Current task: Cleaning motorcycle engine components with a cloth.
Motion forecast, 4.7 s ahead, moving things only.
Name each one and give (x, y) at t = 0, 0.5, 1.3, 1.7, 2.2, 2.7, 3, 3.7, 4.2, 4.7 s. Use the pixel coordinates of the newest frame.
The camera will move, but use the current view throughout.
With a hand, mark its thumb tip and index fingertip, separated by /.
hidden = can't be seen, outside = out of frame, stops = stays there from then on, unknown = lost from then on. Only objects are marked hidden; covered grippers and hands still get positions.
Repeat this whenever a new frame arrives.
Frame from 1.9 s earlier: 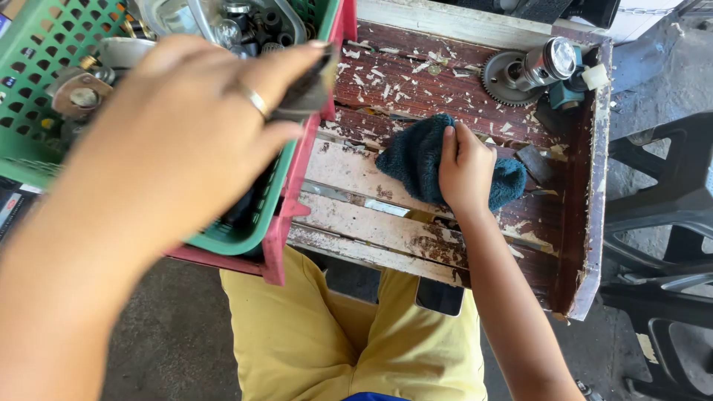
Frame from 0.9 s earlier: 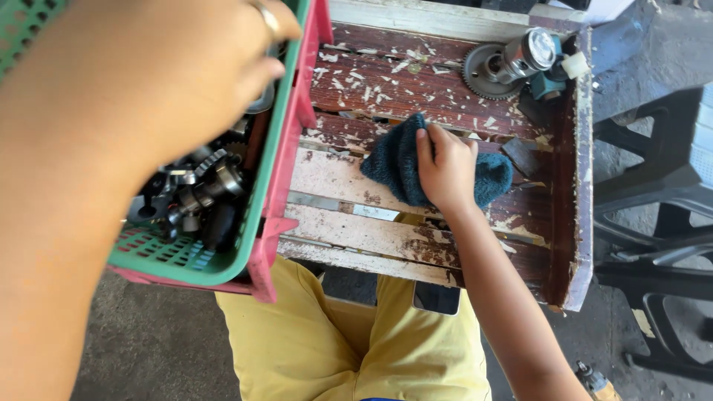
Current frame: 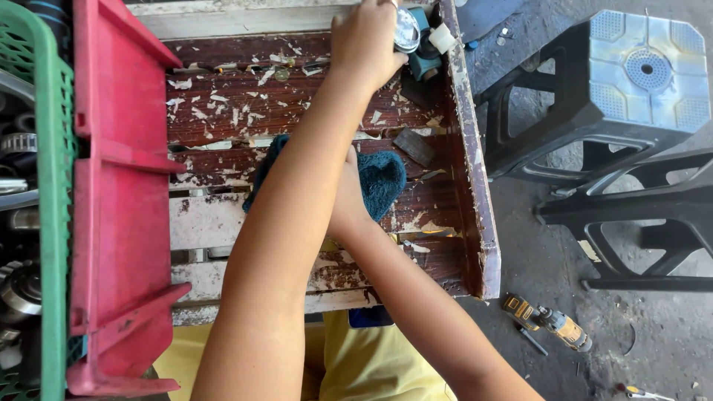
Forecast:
teal cloth: (368, 182) (288, 179) (286, 183) (321, 179) (324, 186) (289, 205) (309, 195) (329, 200) (350, 190) (343, 203)
small flat gray metal plates: (414, 147) (425, 146) (447, 145) (230, 178) (236, 188) (226, 197) (219, 204) (257, 176) (258, 177) (268, 184)
left hand: (408, 61)/(394, 12) (427, 171)/(425, 131) (430, 145)/(426, 143) (226, 170)/(230, 130) (193, 143)/(238, 123) (178, 162)/(221, 134) (162, 169)/(225, 145) (207, 163)/(238, 131) (205, 162)/(237, 127) (219, 166)/(250, 128)
right hand: (312, 172)/(320, 178) (286, 166)/(301, 163) (290, 166)/(300, 161) (295, 144)/(302, 141) (250, 215)/(247, 178) (223, 286)/(212, 220) (234, 235)/(233, 187) (263, 227)/(265, 213) (297, 186)/(302, 194) (279, 217)/(272, 163)

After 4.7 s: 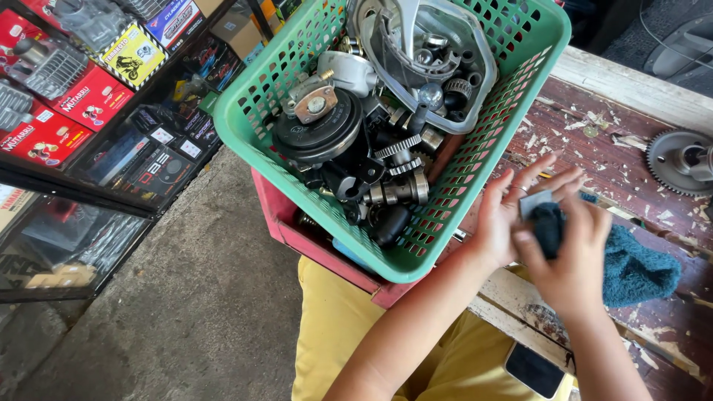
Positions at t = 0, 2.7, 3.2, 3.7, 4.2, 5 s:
teal cloth: (622, 258) (599, 245) (614, 253) (589, 240) (608, 260) (613, 261)
small flat gray metal plates: (535, 205) (509, 210) (544, 201) (516, 211) (510, 225) (508, 218)
left hand: (510, 172)/(556, 157) (413, 384)/(400, 365) (525, 182)/(529, 159) (494, 178)/(538, 167) (500, 171)/(533, 172) (511, 181)/(514, 159)
right hand: (533, 235)/(563, 193) (498, 234)/(532, 186) (525, 228)/(588, 180) (550, 224)/(599, 222) (516, 219)/(528, 195) (521, 229)/(526, 202)

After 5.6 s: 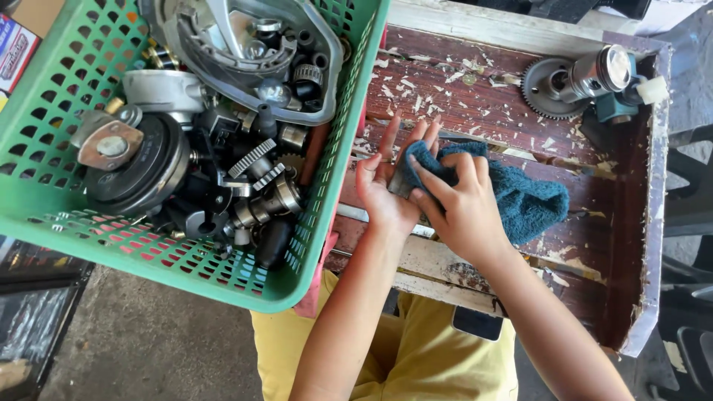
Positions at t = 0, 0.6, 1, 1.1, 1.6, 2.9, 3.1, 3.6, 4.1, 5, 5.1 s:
small flat gray metal plates: (402, 180) (415, 164) (406, 167) (407, 177) (411, 176) (413, 182) stops
left hand: (376, 157)/(394, 118) (382, 155)/(407, 122) (377, 152)/(402, 122) (380, 151)/(405, 122) (383, 150)/(410, 123) (402, 144)/(421, 125) (402, 144)/(421, 125) (402, 145)/(421, 127) (401, 148)/(420, 129) (397, 149)/(421, 124) (398, 148)/(422, 124)
right hand: (417, 190)/(413, 163) (408, 200)/(403, 181) (415, 195)/(410, 180) (425, 182)/(419, 168) (442, 181)/(427, 163) (444, 194)/(424, 167) (443, 196)/(419, 173) (443, 197)/(419, 173) (439, 188)/(432, 154) (438, 184)/(438, 157) (440, 184)/(438, 159)

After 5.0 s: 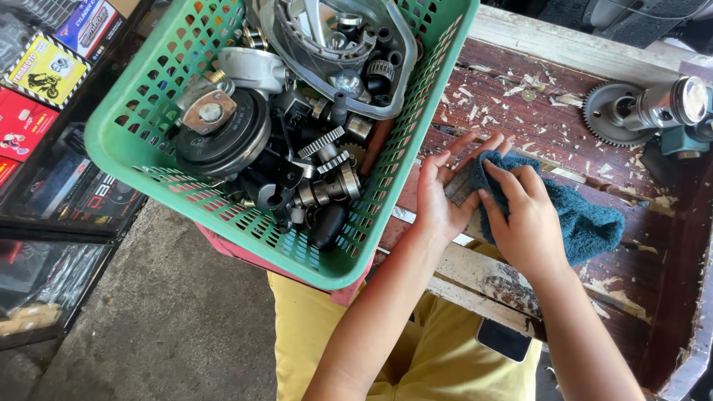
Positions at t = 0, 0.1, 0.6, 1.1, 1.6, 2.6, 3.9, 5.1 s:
teal cloth: (563, 214) (561, 213) (556, 216) (567, 213) (579, 213) (559, 223) (561, 226) (575, 220)
small flat gray metal plates: (462, 186) (462, 186) (465, 189) (472, 193) (490, 183) hidden hidden (465, 188)
left hand: (447, 152)/(474, 130) (448, 151)/(476, 130) (452, 153)/(480, 132) (462, 154)/(482, 135) (446, 154)/(471, 134) (450, 161)/(471, 147) (454, 160)/(476, 147) (444, 158)/(472, 140)
right hand: (482, 192)/(486, 165) (485, 191)/(487, 167) (497, 185)/(491, 173) (491, 192)/(504, 172) (512, 188)/(528, 185) (467, 208)/(473, 189) (467, 207)/(471, 186) (472, 213)/(467, 196)

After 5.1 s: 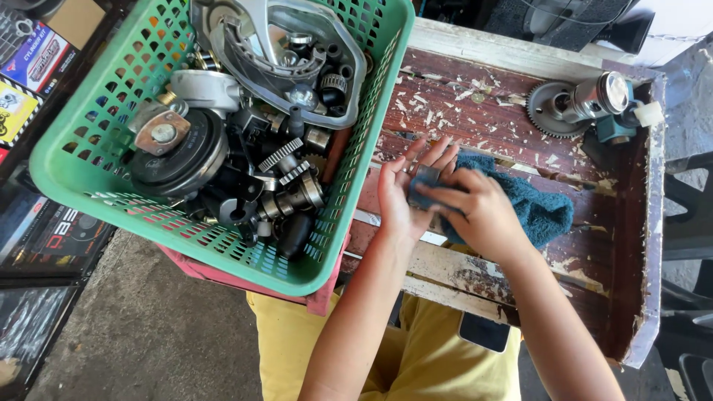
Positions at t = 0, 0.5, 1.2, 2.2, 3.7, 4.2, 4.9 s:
teal cloth: (521, 204) (522, 203) (517, 206) (500, 205) stops
small flat gray metal plates: (423, 184) (429, 179) (425, 184) hidden (458, 181) (452, 183) (444, 185)
left hand: (401, 157)/(424, 139) (403, 157)/(430, 135) (415, 163)/(429, 136) (438, 166)/(454, 138) (444, 164)/(457, 155) (434, 161)/(450, 153) (443, 159)/(459, 143)
right hand: (431, 206)/(425, 191) (434, 208)/(423, 195) (461, 181)/(465, 168) (444, 195)/(439, 202) (454, 189)/(450, 186) (443, 186)/(438, 182) (449, 184)/(443, 185)

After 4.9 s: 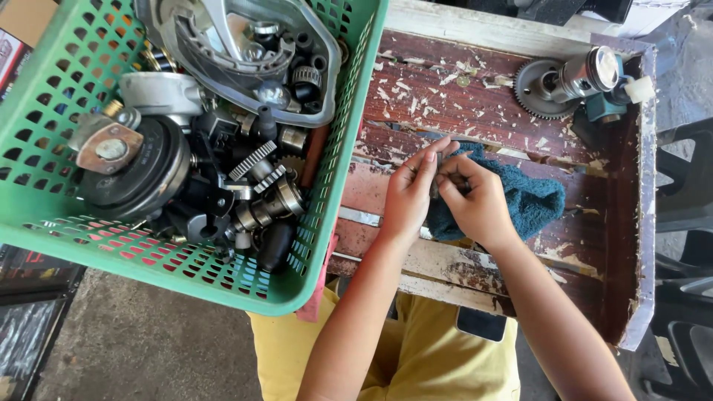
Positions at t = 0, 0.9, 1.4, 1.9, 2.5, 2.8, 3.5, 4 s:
small flat gray metal plates: (437, 182) (424, 182) (437, 165) (461, 169) (461, 173) (455, 177) (457, 177) (411, 161)
left hand: (434, 154)/(451, 135) (413, 147)/(416, 138) (428, 154)/(426, 144) (464, 172)/(459, 162) (467, 177)/(462, 162) (473, 179)/(469, 167) (471, 180)/(469, 172) (414, 152)/(408, 142)
right hand: (442, 179)/(436, 180) (429, 203)/(430, 183) (456, 172)/(456, 168) (474, 162)/(476, 161) (471, 165)/(474, 162) (468, 165)/(473, 165) (466, 164)/(470, 169) (441, 214)/(450, 158)

